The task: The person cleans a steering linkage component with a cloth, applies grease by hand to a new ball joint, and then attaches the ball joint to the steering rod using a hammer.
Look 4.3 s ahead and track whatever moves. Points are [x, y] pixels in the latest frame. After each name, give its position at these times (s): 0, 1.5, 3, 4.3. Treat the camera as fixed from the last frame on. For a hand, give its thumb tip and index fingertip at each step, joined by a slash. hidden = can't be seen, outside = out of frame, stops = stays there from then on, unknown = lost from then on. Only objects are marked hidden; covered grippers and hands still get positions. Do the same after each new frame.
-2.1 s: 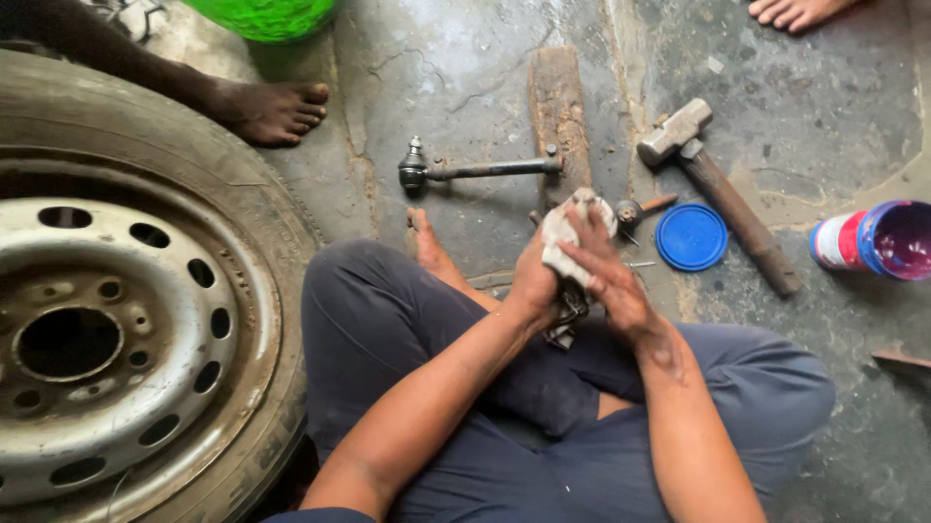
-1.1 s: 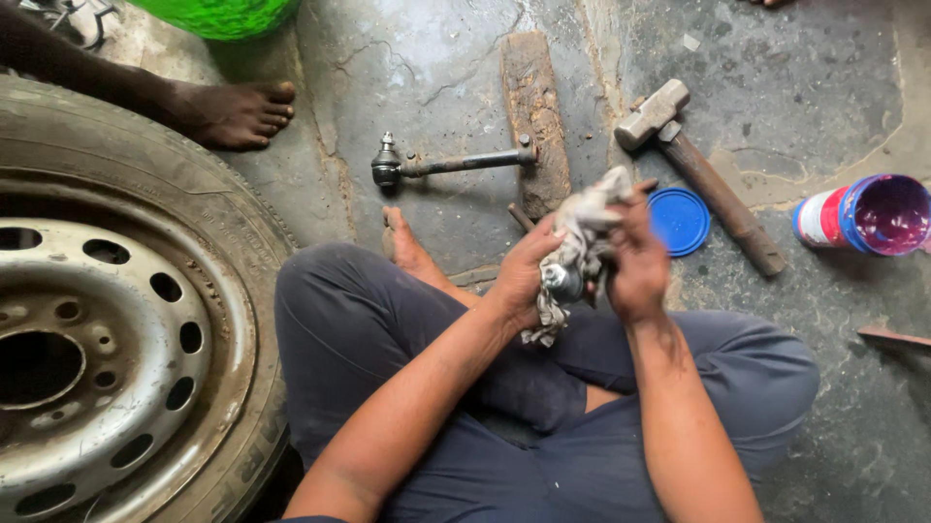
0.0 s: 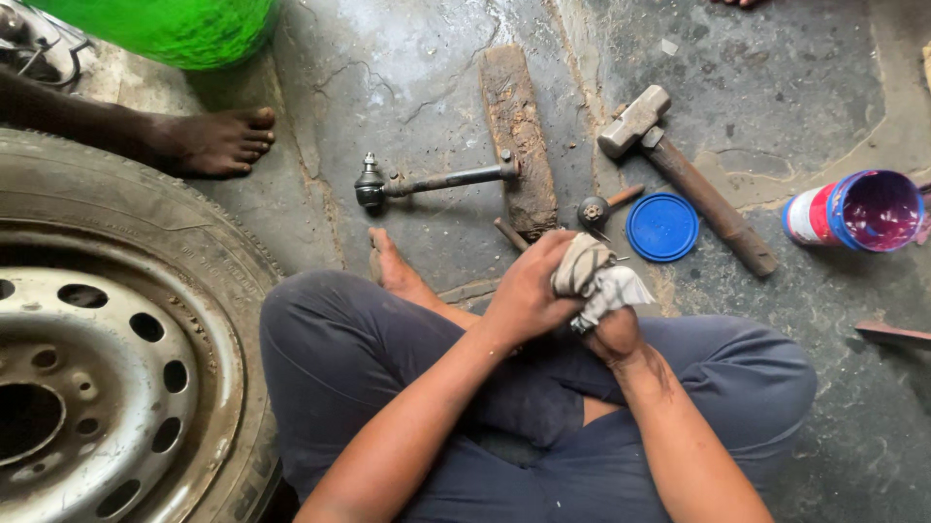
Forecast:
dirty white striped cloth: [594, 279] [547, 244] [511, 258] [530, 293]
new shiny ball joint: hidden [550, 301] [603, 259] [582, 304]
left hand: [585, 298]/[587, 243] [548, 244]/[539, 219] [487, 233]/[474, 224] [518, 232]/[520, 211]
right hand: [594, 279]/[577, 269] [623, 291]/[576, 205] [645, 229]/[612, 234] [555, 319]/[562, 304]

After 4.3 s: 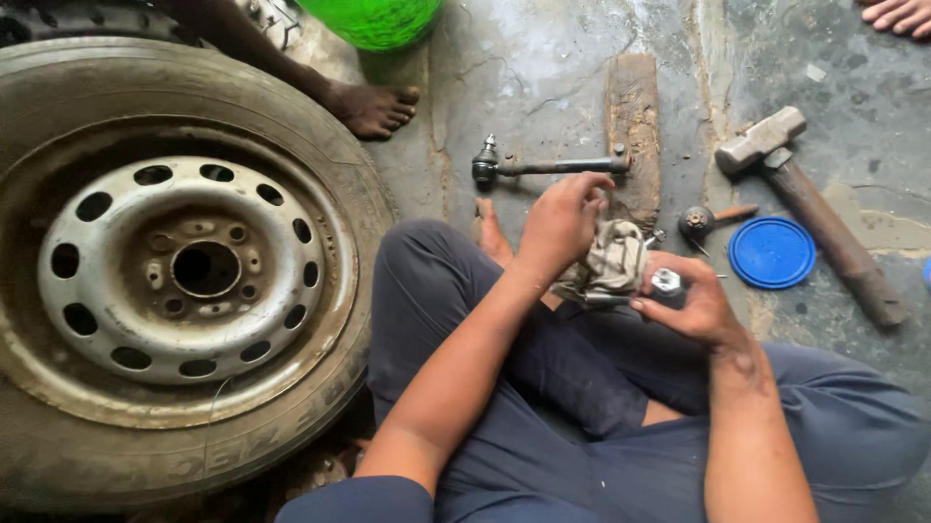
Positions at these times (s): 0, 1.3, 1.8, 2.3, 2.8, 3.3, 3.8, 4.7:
dirty white striped cloth: [611, 261] [652, 243] [672, 208] [533, 397] [567, 257] [576, 259] stops
new shiny ball joint: [659, 292] [698, 257] [682, 256] [577, 404] [691, 281] [718, 269] [756, 267] [710, 253]
left hand: [607, 212]/[613, 193] [633, 244]/[649, 217] [611, 152]/[671, 173] [614, 189]/[607, 168] [577, 247]/[557, 213] outside [550, 213]/[559, 214] [528, 139]/[549, 162]
right hand: [628, 302]/[638, 288] [705, 235]/[701, 224] [682, 241]/[680, 219] [576, 426]/[548, 383] [679, 273]/[691, 226] [730, 247]/[751, 202] [826, 238]/[819, 211] [684, 265]/[723, 205]

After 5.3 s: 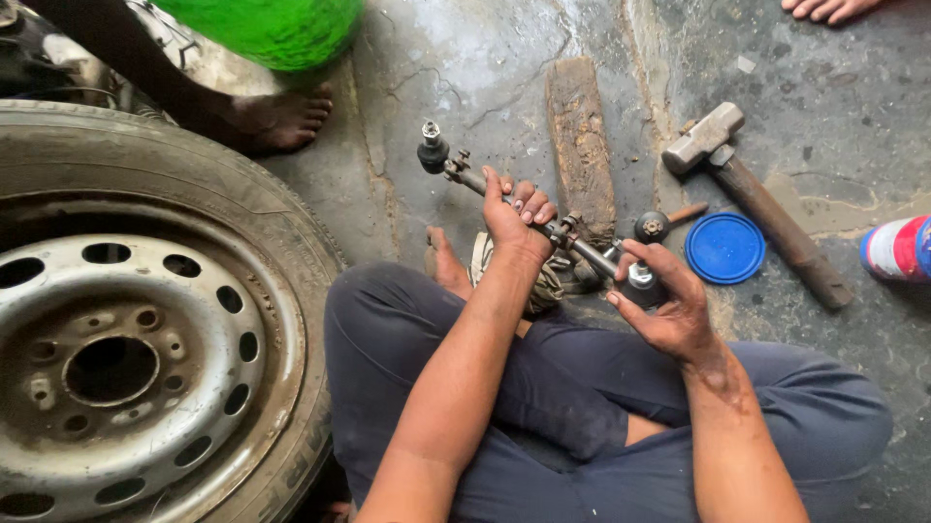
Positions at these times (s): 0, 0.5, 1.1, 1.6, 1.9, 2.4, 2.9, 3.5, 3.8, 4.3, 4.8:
steering rod with clamps and ball end: [502, 196] [501, 192] [491, 178] [489, 186] [478, 180] [475, 183] [479, 184] [484, 190] [479, 188] stops
left hand: [481, 169]/[507, 191] [468, 168]/[508, 196] [474, 154]/[505, 194] [455, 167]/[495, 173] [451, 162]/[491, 175] [446, 165]/[491, 187] [457, 160]/[492, 188] [469, 160]/[494, 189] [467, 157]/[490, 187] [469, 153]/[495, 187] [457, 156]/[487, 196]
right hand: [612, 300]/[625, 245] [620, 302]/[636, 251] [637, 293]/[668, 206] [646, 288]/[637, 245] [609, 306]/[631, 249] [623, 288]/[616, 253] [631, 285]/[612, 258] [614, 298]/[633, 252] [620, 294]/[619, 250] [666, 284]/[621, 273] [621, 289]/[644, 250]

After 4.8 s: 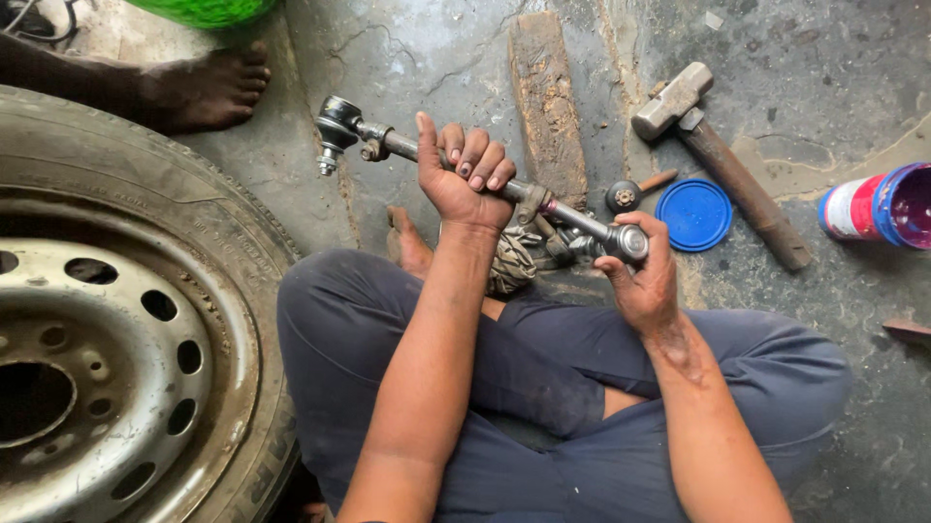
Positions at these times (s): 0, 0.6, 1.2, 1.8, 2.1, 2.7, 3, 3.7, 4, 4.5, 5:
new shiny ball joint: [620, 241] [611, 247] [603, 254] [618, 230] [622, 216] [608, 236] [620, 236] [619, 230] [600, 239] [608, 227] [599, 245]
steering rod with clamps and ball end: [436, 158] [431, 155] [428, 149] [431, 160] [432, 160] [443, 159] [440, 159] [434, 155] [433, 150] [415, 157] [422, 144]
left hand: [412, 118]/[450, 164] [423, 118]/[445, 162] [433, 121]/[445, 159] [438, 121]/[446, 157] [441, 125]/[449, 158] [450, 122]/[453, 155] [450, 126]/[457, 159] [444, 121]/[453, 157] [446, 118]/[453, 153] [433, 122]/[445, 157] [442, 123]/[448, 159]
right hand: [598, 262]/[621, 219] [581, 265]/[613, 222] [620, 257]/[600, 224] [604, 252]/[632, 197] [610, 245]/[639, 210] [613, 262]/[599, 248] [631, 247]/[624, 189] [662, 233]/[602, 227] [602, 260]/[589, 248] [582, 243]/[610, 203] [611, 251]/[600, 205]

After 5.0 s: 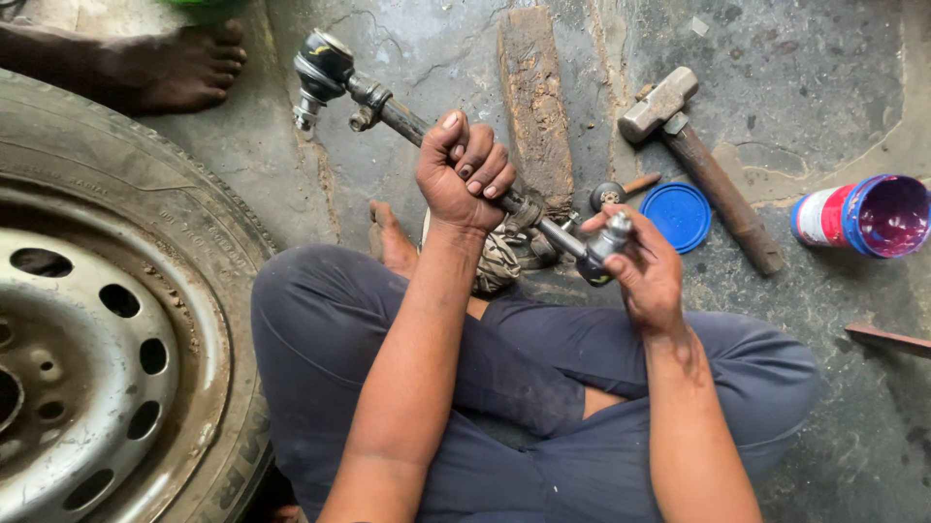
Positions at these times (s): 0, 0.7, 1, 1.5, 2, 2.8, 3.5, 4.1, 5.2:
new shiny ball joint: [596, 254] [590, 236] [607, 238] [593, 241] [590, 244] [590, 277] [560, 217] [553, 151] hidden
steering rod with clamps and ball end: [425, 137] [420, 142] [424, 146] [420, 140] [417, 143] [411, 131] [426, 141] [481, 106] [543, 71]
wooden-handled sledge hammer: [698, 166] [698, 166] [698, 166] [698, 166] [698, 166] [698, 166] [698, 166] [693, 164] [669, 188]
left hand: [448, 117]/[451, 155] [447, 118]/[452, 154] [439, 115]/[444, 153] [448, 113]/[449, 151] [437, 114]/[443, 152] [432, 112]/[433, 150] [490, 122]/[476, 155] [539, 81]/[532, 88] [579, 66]/[588, 46]
right hand: [609, 261]/[599, 215] [573, 257]/[600, 214] [631, 251]/[618, 203] [573, 267]/[627, 203] [584, 264]/[602, 209] [626, 268]/[566, 233] [562, 242]/[581, 208] [684, 205]/[718, 160] [657, 275]/[692, 158]

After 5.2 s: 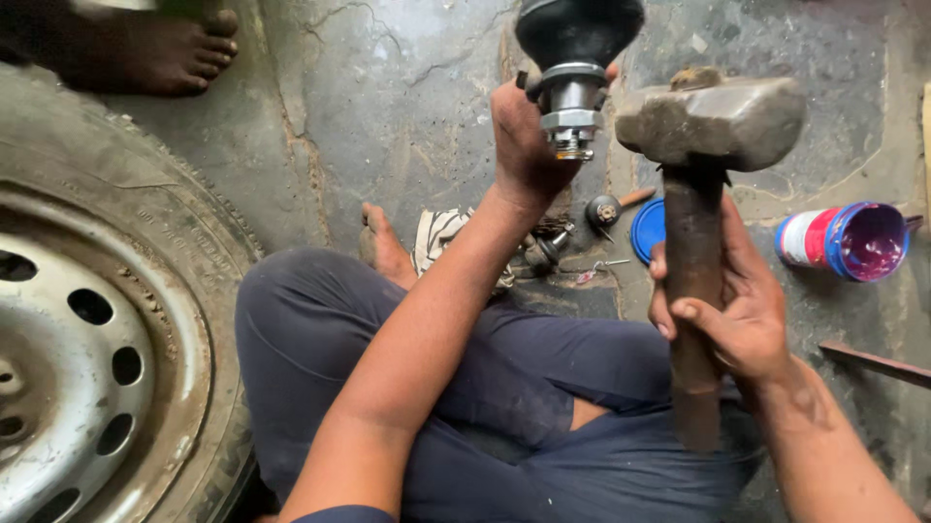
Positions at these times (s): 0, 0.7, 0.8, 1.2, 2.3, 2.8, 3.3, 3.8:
new shiny ball joint: hidden hidden hidden [555, 171] [614, 246] [582, 205] [614, 214] [615, 234]
steering rod with clamps and ball end: [564, 87] [548, 81] [563, 91] [463, 56] [403, 150] [399, 171] [419, 177] [426, 180]
wooden-handled sledge hammer: [697, 225] [624, 248] [631, 248] [711, 232] [786, 189] stops
left hand: [603, 85]/[613, 65] [596, 87]/[607, 65] [607, 96]/[610, 74] [513, 47]/[535, 61] [363, 90]/[417, 138] [356, 129]/[406, 155] [381, 135]/[429, 169] [390, 135]/[436, 173]
right hand: [671, 306]/[714, 187] [617, 280]/[644, 185] [619, 279]/[648, 184] [677, 261]/[735, 170] [688, 167]/[745, 96] [665, 212]/[699, 149] [605, 242]/[646, 201] [601, 269]/[627, 193]

